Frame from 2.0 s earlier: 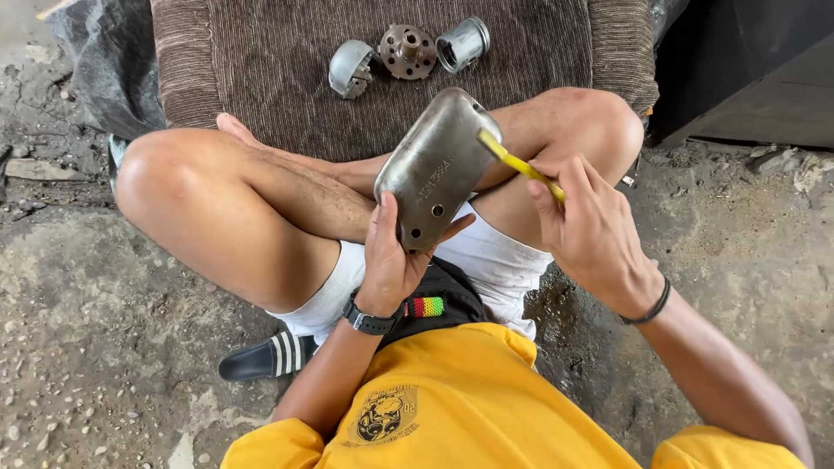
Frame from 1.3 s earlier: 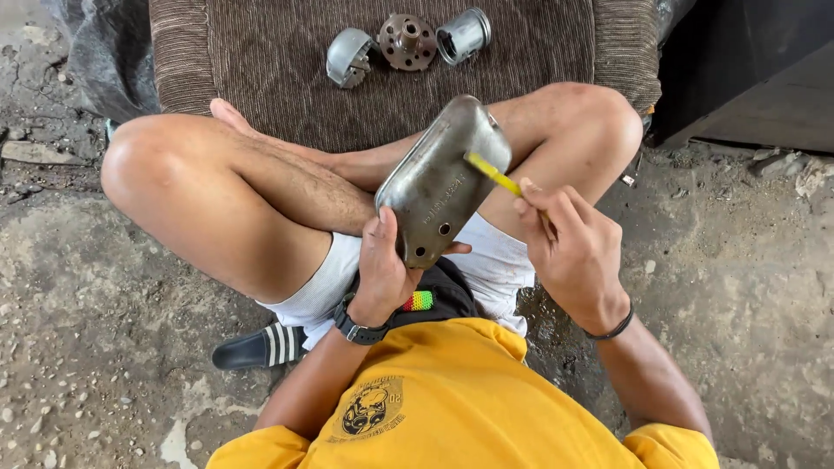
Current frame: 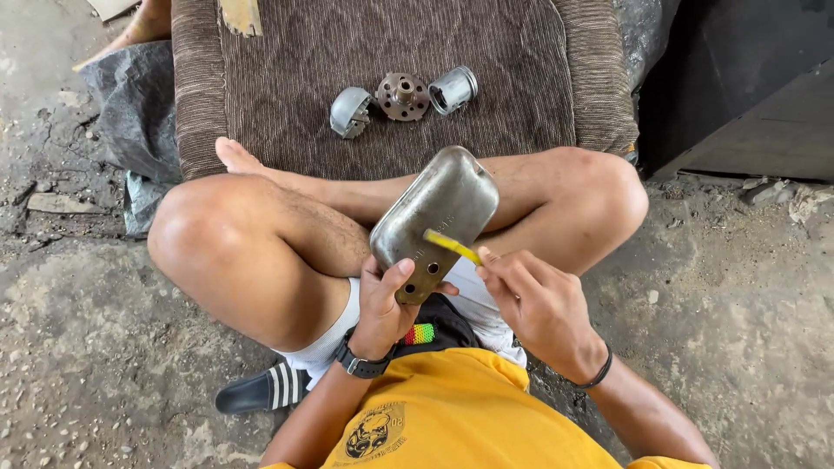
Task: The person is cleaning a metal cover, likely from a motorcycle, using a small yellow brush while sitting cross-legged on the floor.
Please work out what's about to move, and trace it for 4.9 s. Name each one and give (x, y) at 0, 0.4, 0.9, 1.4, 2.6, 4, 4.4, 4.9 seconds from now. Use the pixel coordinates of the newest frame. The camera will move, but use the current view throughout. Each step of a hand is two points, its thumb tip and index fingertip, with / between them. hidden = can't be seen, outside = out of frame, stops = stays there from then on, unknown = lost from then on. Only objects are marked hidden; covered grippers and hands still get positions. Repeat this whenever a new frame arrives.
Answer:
small yellow brush: (467, 253) (479, 236) (474, 246) (464, 256) (488, 234) (477, 250) (467, 258) (466, 254)
left hand: (406, 260)/(412, 243) (406, 259)/(411, 242) (401, 268)/(403, 252) (402, 264)/(404, 254) (405, 264)/(404, 263) (403, 267)/(404, 266) (402, 268)/(402, 268) (394, 263)/(392, 263)
right hand: (484, 266)/(483, 272) (500, 249)/(496, 254) (492, 258)/(489, 260) (482, 268)/(482, 272) (508, 252)/(516, 261) (495, 261)/(493, 263) (489, 271)/(487, 273) (491, 272)/(489, 280)

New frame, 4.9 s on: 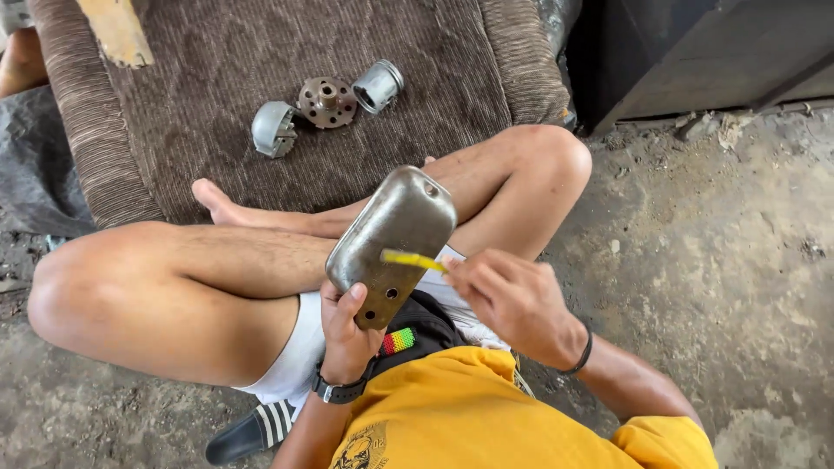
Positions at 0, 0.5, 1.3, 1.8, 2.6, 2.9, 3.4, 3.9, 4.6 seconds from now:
silver metal cover with holes: (391, 242) (410, 238) (421, 238) (405, 240) (398, 238) (397, 234) (389, 242) (391, 238) (385, 242)
small yellow brush: (427, 263) (446, 263) (475, 242) (458, 247) (445, 254) (450, 248) (440, 256) (437, 267) (439, 259)
left hand: (357, 285)/(355, 284) (372, 273)/(368, 270) (386, 272)/(387, 271) (358, 273)/(374, 261) (346, 272)/(367, 262) (338, 272)/(366, 263) stops
right hand: (457, 276)/(456, 285) (478, 282)/(483, 292) (495, 262)/(502, 265) (482, 259)/(478, 261) (463, 264)/(469, 269) (469, 259)/(475, 267) (453, 264)/(458, 267) (458, 276)/(467, 284) (456, 272)/(464, 281)

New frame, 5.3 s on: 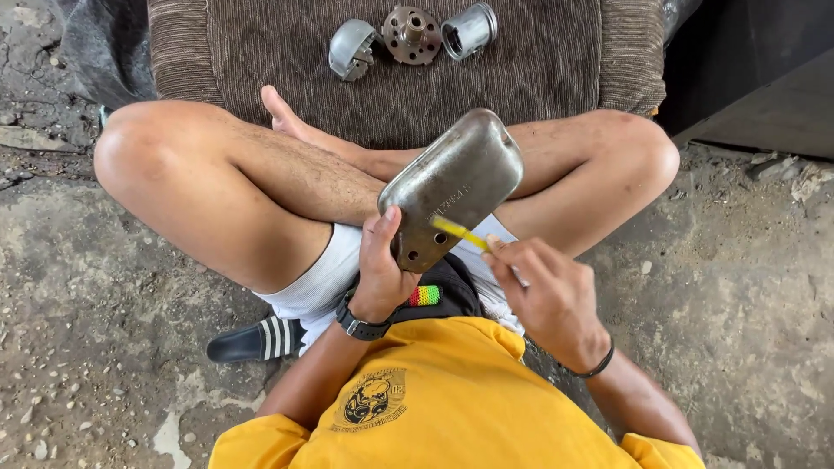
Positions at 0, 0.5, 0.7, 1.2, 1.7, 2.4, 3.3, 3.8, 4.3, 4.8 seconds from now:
small yellow brush: (476, 240) (483, 237) (505, 218) (501, 216) (483, 236) (508, 208) (496, 222) (513, 205) (492, 218) (480, 231)
right hand: (491, 254)/(493, 259) (495, 251)/(501, 256) (519, 231)/(520, 239) (517, 228)/(520, 239) (501, 248)/(502, 255) (521, 219)/(525, 223) (510, 240)/(511, 250) (525, 219)/(527, 227) (508, 233)/(511, 243) (494, 244)/(496, 252)

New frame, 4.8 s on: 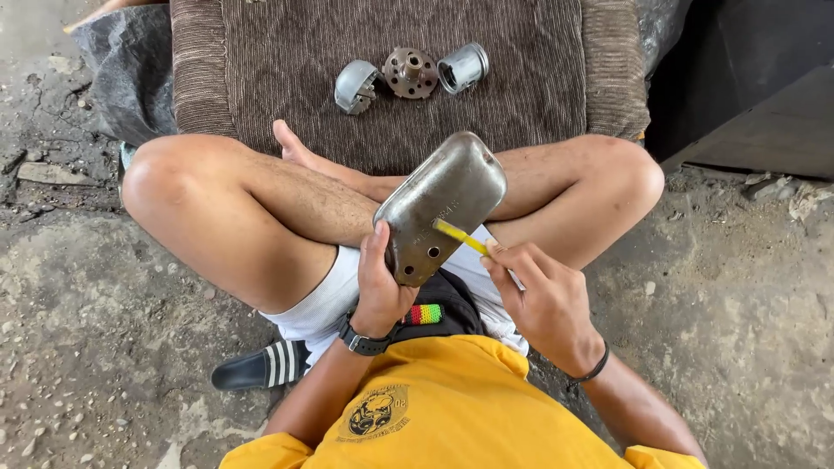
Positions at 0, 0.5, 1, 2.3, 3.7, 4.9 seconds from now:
silver metal cover with holes: (439, 207) (438, 211) (440, 210) (438, 211) (438, 216) (428, 192)
small yellow brush: (474, 244) (489, 234) (499, 227) (480, 246) (510, 217) (499, 183)
left hand: (375, 232)/(403, 232) (377, 228)/(407, 230) (375, 233)/(406, 228) (376, 233)/(394, 230) (391, 237)/(415, 227) (370, 220)/(393, 214)
right hand: (488, 255)/(490, 263) (504, 252)/(505, 255) (509, 238)/(510, 243) (490, 267)/(497, 256) (518, 218)/(532, 219) (464, 201)/(519, 177)

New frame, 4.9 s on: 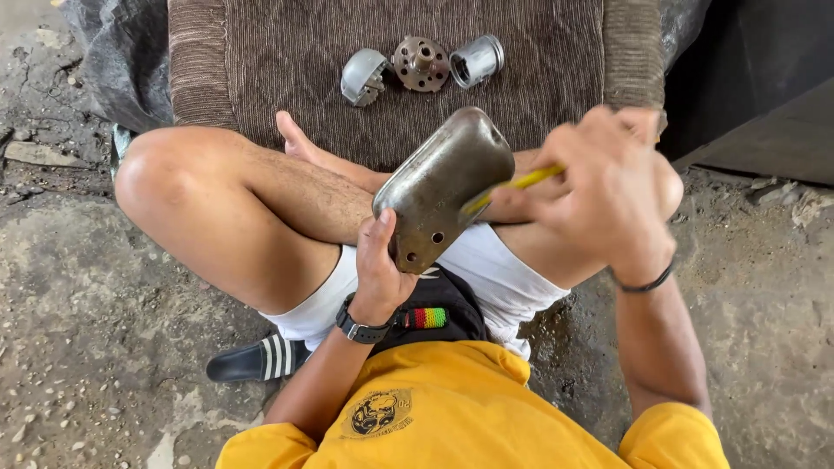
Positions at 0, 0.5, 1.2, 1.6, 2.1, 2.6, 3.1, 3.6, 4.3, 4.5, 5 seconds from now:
silver metal cover with holes: (443, 186) (441, 166) (426, 173) (420, 159) (416, 159) (423, 168) (428, 172) (426, 167) (419, 166) stops
small yellow brush: (521, 181) (529, 140) (479, 163) (447, 188) (434, 204) (451, 196) (466, 186) (471, 183) (447, 203) (461, 186) (473, 170)
left hand: (382, 215)/(405, 208) (390, 197)/(414, 181) (382, 210)/(398, 187) (374, 187)/(390, 185) (369, 183)/(387, 189) (377, 191)/(393, 200) (380, 198)/(397, 200) (376, 193)/(400, 185) (367, 199)/(390, 200) (371, 198)/(391, 202) (369, 198)/(384, 204)
right hand: (484, 199)/(541, 175) (493, 157)/(551, 137) (490, 162)/(495, 173) (451, 194)/(456, 194) (438, 209)/(444, 210) (454, 204)/(455, 206) (469, 192)/(474, 195) (466, 185)/(475, 187) (449, 207)/(460, 211) (463, 194)/(472, 202) (469, 171)/(478, 178)

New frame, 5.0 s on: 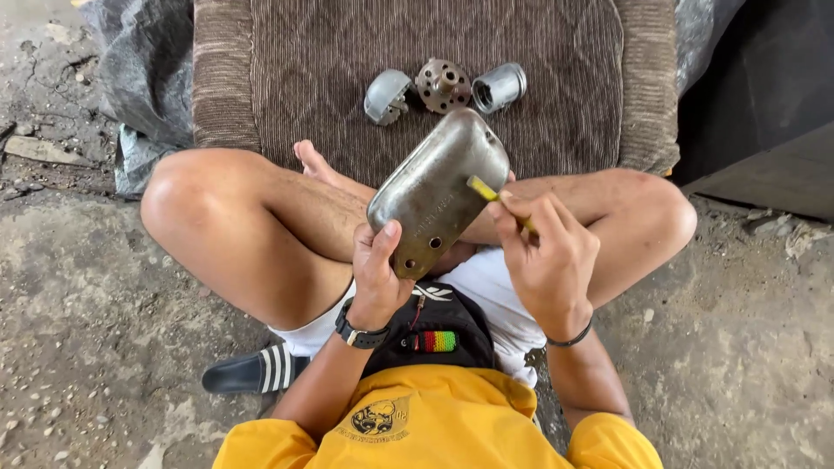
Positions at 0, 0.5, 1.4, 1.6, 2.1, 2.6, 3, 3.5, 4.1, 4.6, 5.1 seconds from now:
silver metal cover with holes: (438, 191) (435, 190) (437, 194) (441, 197) (438, 204) (438, 201) (433, 201) (435, 202) (433, 204) (432, 207) (427, 207)
small yellow brush: (500, 202) (471, 219) (478, 217) (464, 231) (501, 204) (460, 234) (492, 212) (454, 238) (475, 225) (482, 221) (456, 237)
right hand: (497, 203)/(504, 210) (475, 222)/(479, 230) (480, 224)/(487, 230) (461, 238)/(471, 240) (493, 205)/(502, 209) (460, 241)/(469, 245) (486, 215)/(498, 216) (452, 242)/(460, 245) (474, 231)/(481, 235) (483, 226)/(491, 232) (453, 244)/(461, 246)

